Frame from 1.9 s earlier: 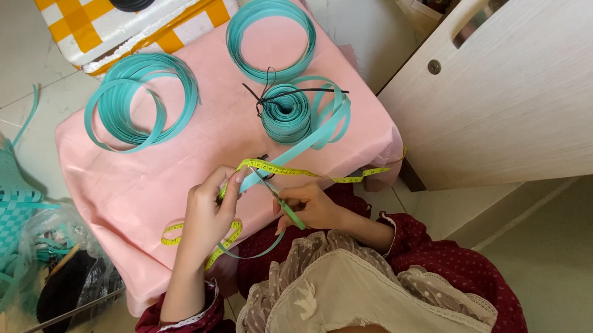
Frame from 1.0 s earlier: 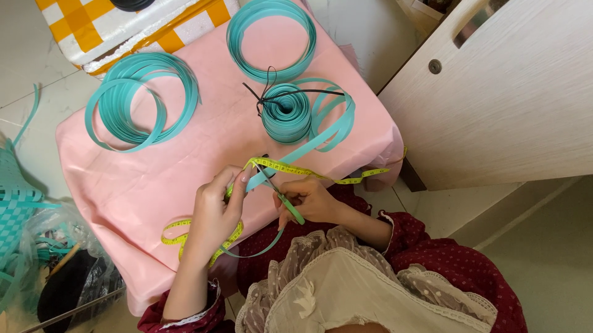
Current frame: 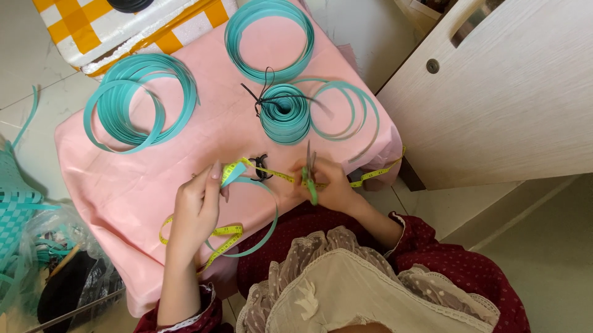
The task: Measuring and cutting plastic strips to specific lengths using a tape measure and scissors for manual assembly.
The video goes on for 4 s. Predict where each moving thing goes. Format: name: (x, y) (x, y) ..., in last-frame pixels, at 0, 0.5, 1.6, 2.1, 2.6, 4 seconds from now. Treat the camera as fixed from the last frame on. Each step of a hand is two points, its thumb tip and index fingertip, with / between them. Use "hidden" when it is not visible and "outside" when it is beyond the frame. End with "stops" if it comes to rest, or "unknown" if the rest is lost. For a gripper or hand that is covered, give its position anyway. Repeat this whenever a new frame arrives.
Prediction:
green-handled scissors: (309, 176) (288, 175) (305, 159) (305, 159) (325, 167) (431, 119)
yellow tape measure: (236, 168) (204, 189) stops
short teal plastic strip: (248, 217) (245, 219) outside (131, 102) (146, 103) hidden
teal plastic strip attached to roll: (345, 113) (345, 113) (345, 113) (345, 113) (345, 113) (366, 94)
left hand: (214, 168)/(229, 190) (219, 196)/(224, 183) outside/(15, 114) (101, 112)/(85, 100) (222, 179)/(215, 144) (244, 207)/(247, 191)
right hand: (292, 189)/(293, 168) (286, 183)/(285, 164) (293, 163)/(295, 147) (290, 163)/(296, 150) (311, 172)/(313, 152) (400, 131)/(407, 112)

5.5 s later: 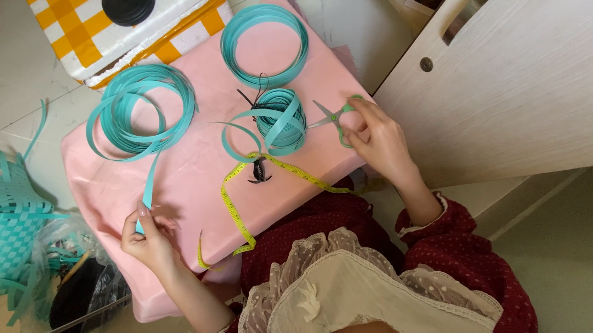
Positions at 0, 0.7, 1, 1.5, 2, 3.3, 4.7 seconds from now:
green-handled scissors: (337, 118) (324, 117) stops
yellow tape measure: (232, 180) (225, 190) (227, 194) (231, 223) (245, 199) (232, 198) (226, 207)
teal plastic strip attached to roll: (236, 134) (247, 178) (246, 176) (248, 174) (265, 156) (262, 143) (264, 153)
left hand: (140, 206)/(150, 206) (175, 207)/(163, 216) (175, 204)/(160, 212) (183, 200)/(174, 199) (229, 207)/(216, 190) (221, 207)/(201, 209) (177, 219)/(166, 221)
right hand: (349, 133)/(348, 98) (182, 268)/(193, 236) (201, 255)/(200, 251) (210, 223)/(193, 217) (219, 200)/(210, 192) (225, 204)/(224, 201) (237, 201)/(232, 205)

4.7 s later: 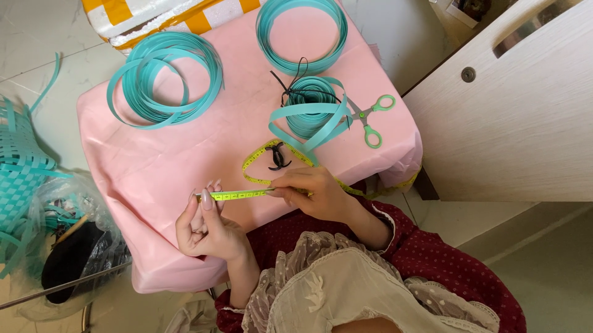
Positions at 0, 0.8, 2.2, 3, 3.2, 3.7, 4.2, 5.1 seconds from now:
yellow tape measure: (250, 192) (251, 193) (264, 187) (254, 215) (263, 199) (260, 224) (256, 226) (301, 190)
teal plastic strip attached to roll: (301, 143) (302, 144) (301, 143) (292, 191) (282, 175) (276, 167) (284, 187) (276, 173)
left hand: (203, 198)/(192, 198) (203, 196)/(194, 198) (181, 220)/(169, 200) (196, 229)/(197, 235) (157, 239)/(159, 239) (176, 228)/(180, 236) (197, 235)/(201, 235) (184, 242)/(192, 245)
right hand: (272, 189)/(267, 192) (274, 185)/(275, 197) (281, 192)/(283, 194) (322, 203)/(316, 187) (344, 164)/(329, 143) (353, 129)/(337, 105) (286, 240)/(275, 243) (429, 106)/(430, 115)

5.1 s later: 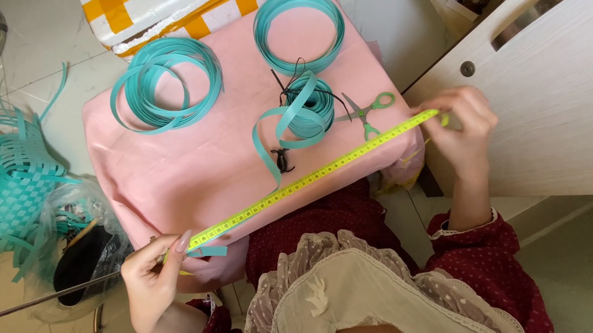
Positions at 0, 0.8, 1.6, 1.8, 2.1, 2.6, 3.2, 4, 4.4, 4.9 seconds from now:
yellow tape measure: (296, 187) (244, 233) (247, 226) (245, 230) (251, 233) (257, 228) stops
teal plastic strip attached to roll: (273, 171) (291, 163) (304, 147) (301, 150) (289, 160) (296, 151) (316, 143) (317, 143) (318, 144) (314, 146)
left hand: (184, 240)/(192, 244) (207, 246)/(214, 244) (198, 241)/(209, 240) (198, 247)/(207, 249) (249, 244)/(254, 226) (228, 248)/(233, 259) (205, 261)/(213, 269) (206, 261)/(214, 269) (207, 261)/(214, 269) (200, 251)/(207, 269)
right hand: (424, 99)/(424, 108) (276, 228)/(271, 227) (296, 200)/(297, 200) (289, 203)/(291, 207) (266, 226)/(263, 226) (283, 212)/(281, 212) (308, 197)/(302, 197) (310, 197)/(303, 198) (310, 199)/(303, 199) (305, 194)/(305, 197)

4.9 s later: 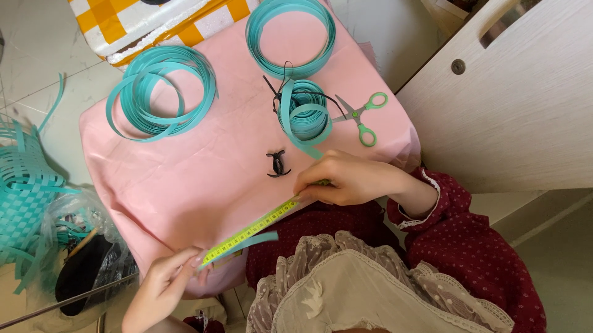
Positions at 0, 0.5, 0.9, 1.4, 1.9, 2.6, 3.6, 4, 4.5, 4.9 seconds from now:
yellow tape measure: (252, 230) (263, 227) (263, 222) (260, 223) (248, 230) (249, 228) (249, 228) (247, 229) stops
teal plastic strip attached to roll: (308, 150) (293, 157) (309, 146) (278, 209) (254, 220) (255, 220) (251, 221) stops
left hand: (198, 258)/(206, 275) (264, 230)/(268, 242) (228, 244)/(235, 263) (216, 254)/(221, 271) (187, 277)/(194, 289) (184, 272)/(190, 289) (168, 285)/(176, 303) (165, 283)/(173, 302) (162, 283)/(168, 303) (159, 283)/(166, 302)
right hand: (300, 198)/(300, 201) (274, 219)/(266, 228) (294, 198)/(297, 204) (303, 194)/(300, 196) (307, 184)/(301, 187) (307, 188)/(303, 189) (322, 176)/(319, 177) (319, 177)/(317, 177) (316, 178)/(318, 182) (309, 181)/(318, 188)

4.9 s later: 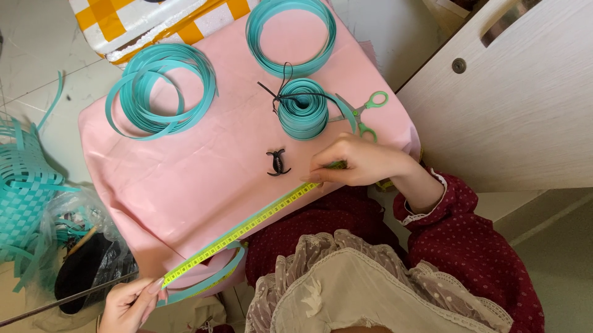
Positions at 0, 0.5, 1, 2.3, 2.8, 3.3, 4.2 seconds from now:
green-handled scissors: (359, 113) (359, 113) (359, 113) (359, 113) (366, 115) (398, 125) (311, 220)
yellow tape measure: (243, 230) (241, 231) (251, 221) (303, 189) (306, 186) (304, 185) (308, 182)
teal plastic strip attached to roll: (248, 221) (249, 221) (255, 219) (308, 175) (311, 170) (308, 167) (311, 160)
left hand: (157, 282)/(165, 300) (155, 283)/(162, 302) (147, 240)/(147, 226) (269, 199)/(281, 211) (265, 197)/(279, 205) (267, 195)/(278, 204) (270, 196)/(278, 205)
right hand: (308, 180)/(317, 187) (305, 183)/(325, 189) (296, 185)/(305, 193) (353, 133)/(347, 127) (376, 136)/(377, 111) (408, 140)/(402, 117) (307, 240)/(303, 230)

